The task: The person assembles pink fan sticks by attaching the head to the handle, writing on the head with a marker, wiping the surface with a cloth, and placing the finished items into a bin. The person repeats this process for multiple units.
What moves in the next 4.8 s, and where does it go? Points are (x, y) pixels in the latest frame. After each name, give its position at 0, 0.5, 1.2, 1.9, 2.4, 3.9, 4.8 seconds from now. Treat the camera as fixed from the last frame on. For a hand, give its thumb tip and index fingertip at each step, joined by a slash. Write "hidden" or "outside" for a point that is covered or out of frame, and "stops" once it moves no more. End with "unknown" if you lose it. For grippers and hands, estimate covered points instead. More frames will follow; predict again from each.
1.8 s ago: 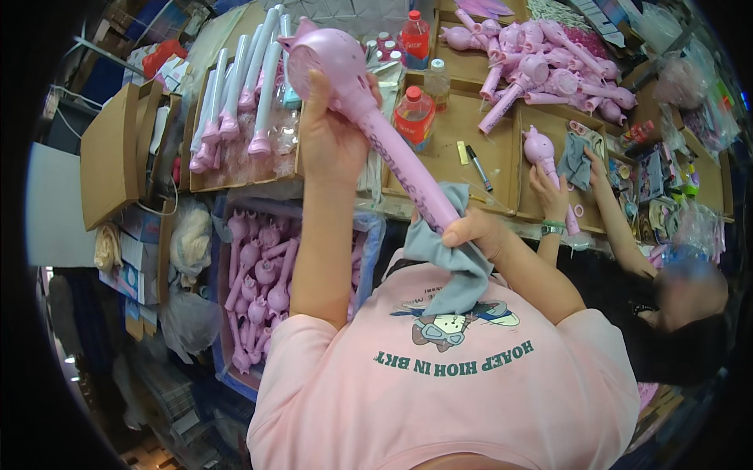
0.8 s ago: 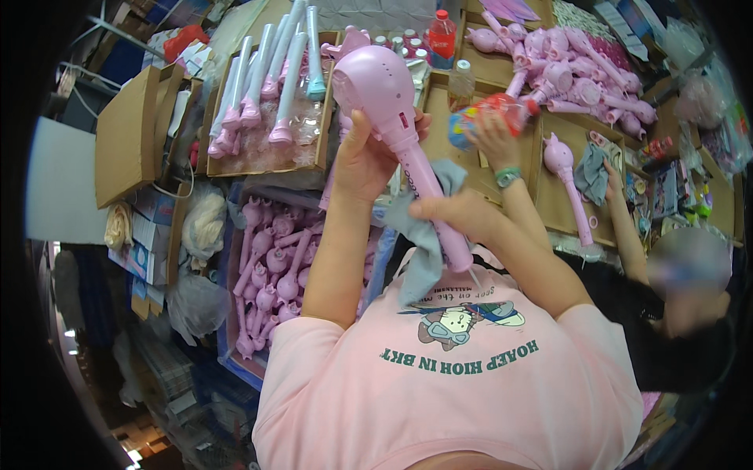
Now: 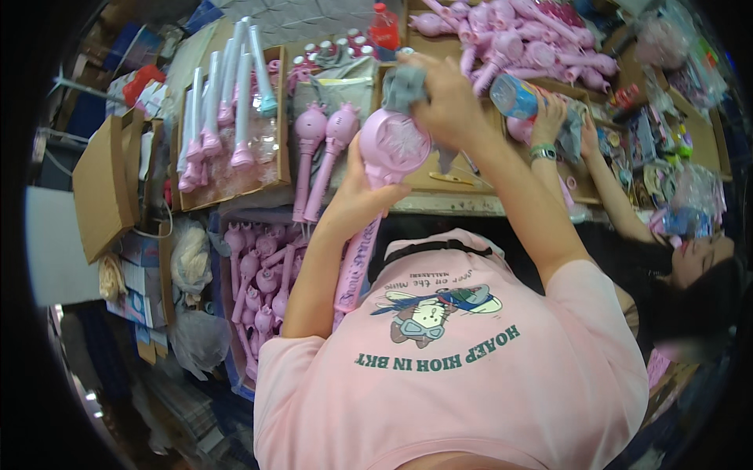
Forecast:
pink fan stick with crown head: (379, 188) (345, 189) (323, 158) (328, 165) (318, 174) (366, 166) (368, 167)
grey-blue cloth: (409, 94) (421, 151) stops
marker pen with black cap: (471, 163) (454, 140) (376, 175) (357, 202) (379, 223) (468, 127) (472, 128)
left hand: (404, 190)/(375, 132) (344, 165)/(357, 162) (272, 153)/(303, 166) (275, 140)/(305, 161) (274, 151)/(304, 164) (391, 179)/(378, 166) (393, 180)/(379, 165)
right hand: (412, 98)/(404, 75) (454, 148)/(461, 141) (380, 172)/(379, 171) (378, 208)/(367, 212) (377, 232)/(377, 224) (423, 95)/(432, 88) (427, 93)/(432, 88)

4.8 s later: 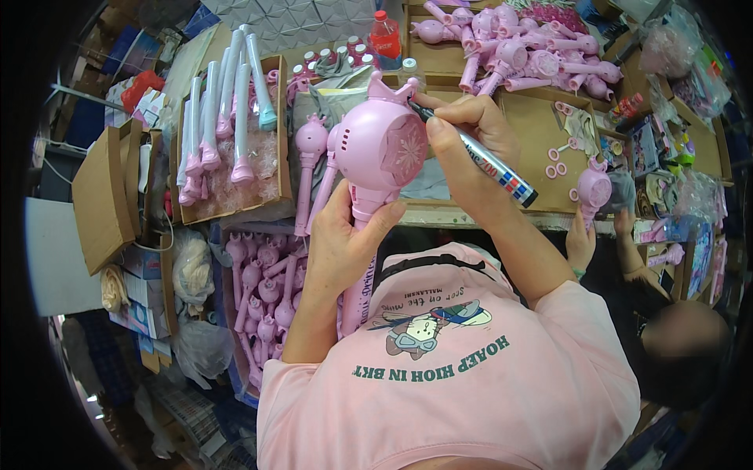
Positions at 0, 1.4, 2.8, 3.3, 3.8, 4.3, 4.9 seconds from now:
pink fan stick with crown head: (371, 194) (374, 194) (280, 197) (313, 192) (285, 185) (304, 158) (357, 117)
marker pen with black cap: (478, 155) (483, 150) (463, 186) (406, 227) (366, 198) (389, 165) (462, 179)
left hand: (397, 208)/(382, 190) (400, 206)/(385, 188) (234, 150)/(279, 137) (260, 134)/(317, 125) (222, 155)/(281, 125) (247, 129)/(308, 107) (315, 114)/(377, 108)
right hand: (432, 122)/(438, 116) (439, 119)/(443, 113) (418, 179)/(422, 156) (378, 223)/(391, 203) (392, 210)/(399, 196) (431, 173)/(427, 176) (400, 255)/(382, 227)

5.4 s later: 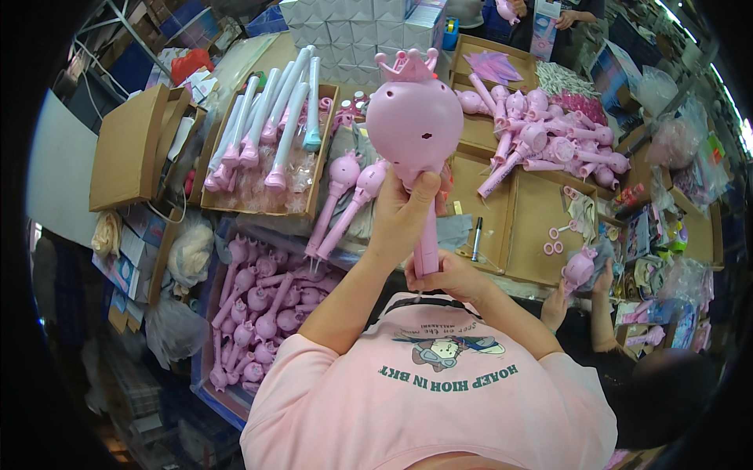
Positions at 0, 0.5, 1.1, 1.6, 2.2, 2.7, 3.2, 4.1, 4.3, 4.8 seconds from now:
pink fan stick with crown head: (420, 167) (418, 167) (358, 154) (352, 181) (299, 279) (342, 256) (381, 208) (410, 191) stops
left hand: (427, 174)/(434, 168) (401, 161)/(432, 162) (307, 142)/(349, 126) (285, 170)/(338, 162) (338, 246)/(335, 251) (374, 262)/(367, 262) (388, 200)/(392, 217) (420, 200)/(419, 189) (419, 192)/(416, 182) (374, 166)/(411, 161)
right hand: (414, 288)/(408, 270) (404, 282)/(411, 270) (434, 247)/(437, 217) (435, 246)/(452, 208) (441, 241)/(431, 241) (430, 249)/(432, 237) (394, 309)/(401, 282) (398, 311)/(400, 300) (398, 306)/(401, 292) (415, 318)/(405, 298)

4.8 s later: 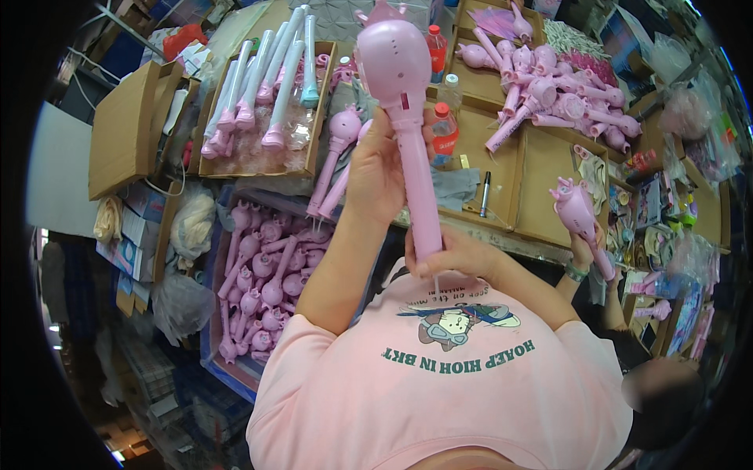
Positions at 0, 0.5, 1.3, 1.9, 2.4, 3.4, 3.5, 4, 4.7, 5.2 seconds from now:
pink fan stick with crown head: (408, 135) (496, 54) (565, 111) (565, 111) (565, 111) hidden hidden hidden hidden hidden
pink fan stick with crown head: hidden hidden hidden hidden hidden (344, 177) (348, 173) (382, 177) (429, 193) (435, 216)
left hand: (372, 111)/(413, 106) (386, 115)/(392, 105) (347, 229)/(348, 230) (373, 268)/(371, 268) (366, 271)/(364, 273) (349, 195)/(345, 178) (334, 177)/(331, 160) (406, 186)/(399, 157) (447, 212)/(429, 165) (449, 220)/(457, 201)
right hand: (420, 275)/(410, 255) (514, 138)/(491, 132) (568, 104)/(567, 106) (504, 190)/(504, 187) (468, 225)/(467, 220) (355, 250)/(356, 228) (358, 251)/(360, 230) (446, 162)/(424, 143) (494, 135)/(472, 134) (499, 141)/(485, 144)

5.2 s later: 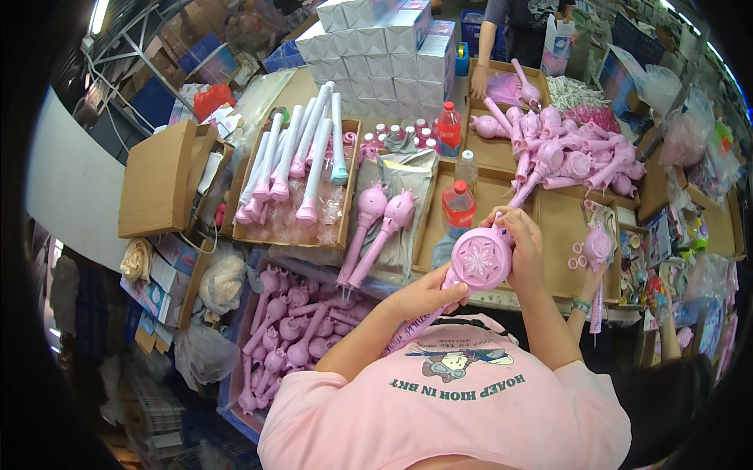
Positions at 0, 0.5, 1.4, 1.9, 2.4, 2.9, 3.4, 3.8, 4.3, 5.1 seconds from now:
pink fan stick with crown head: (456, 286) (461, 271) (400, 286) (396, 296) (400, 294) (405, 282) (405, 291) (415, 293) (431, 289) (437, 302)
grey-blue cloth: (445, 249) (445, 249) (445, 249) (445, 249) (445, 249) (445, 249) (451, 257) (444, 209) (477, 217) (489, 219)
marker pen with black cap: (503, 260) (503, 260) (503, 260) (504, 259) (505, 257) (514, 249) (518, 253) (518, 253) hidden hidden
left hand: (469, 288)/(476, 270) (475, 279)/(469, 249) (414, 274)/(407, 267) (410, 287)/(400, 278) (417, 287)/(404, 275) (425, 274)/(412, 260) (422, 284)/(405, 266) (437, 293)/(409, 262) (449, 297)/(423, 261) (453, 325)/(451, 280)
right hand: (510, 216)/(498, 220) (531, 203)/(497, 193) (465, 250)/(467, 243) (492, 243)/(493, 239) (501, 264)/(508, 265) (513, 252)/(516, 245) (461, 256)/(460, 247) (449, 224)/(448, 219) (468, 215)/(466, 212) (488, 229)/(480, 219)

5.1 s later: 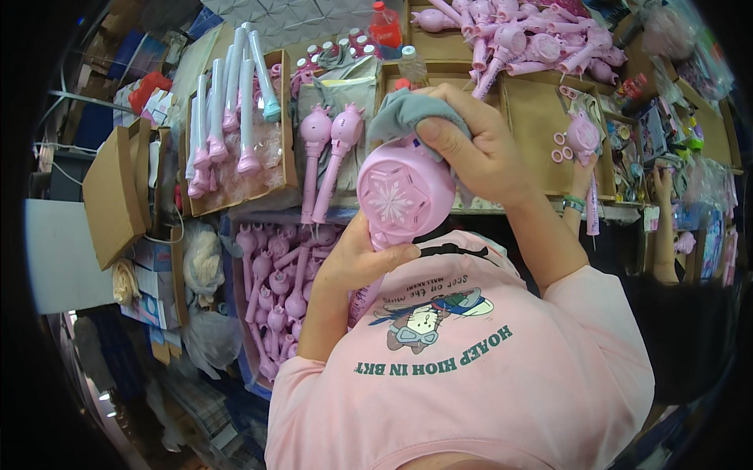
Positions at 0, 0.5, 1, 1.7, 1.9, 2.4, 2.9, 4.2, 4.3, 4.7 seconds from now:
pink fan stick with crown head: (392, 229) (398, 229) (399, 230) (322, 214) (315, 218) (309, 169) (354, 176) (293, 200) (305, 183) (305, 140)
grey-blue cloth: (409, 115) (418, 120) (429, 118) (445, 162) stops
marker pen with black cap: hidden hidden hidden hidden (479, 154) (426, 147) (444, 188) (451, 115) (460, 104) (434, 156)
left hand: (415, 254)/(405, 199) (423, 256)/(410, 200) (424, 256)/(416, 199) (324, 203)/(326, 197) (318, 204)/(317, 197) (259, 171)/(284, 162) (300, 152)/(333, 169) (277, 178)/(284, 189) (295, 158)/(302, 170) (281, 98)/(304, 110)
right hand: (419, 130)/(409, 118) (417, 125)/(416, 125) (440, 111)/(420, 104) (479, 142)/(483, 139) (483, 155)/(485, 150) (422, 149)/(406, 131) (403, 188)/(398, 183) (419, 127)/(423, 103) (426, 116)/(433, 96) (416, 156)/(416, 142)

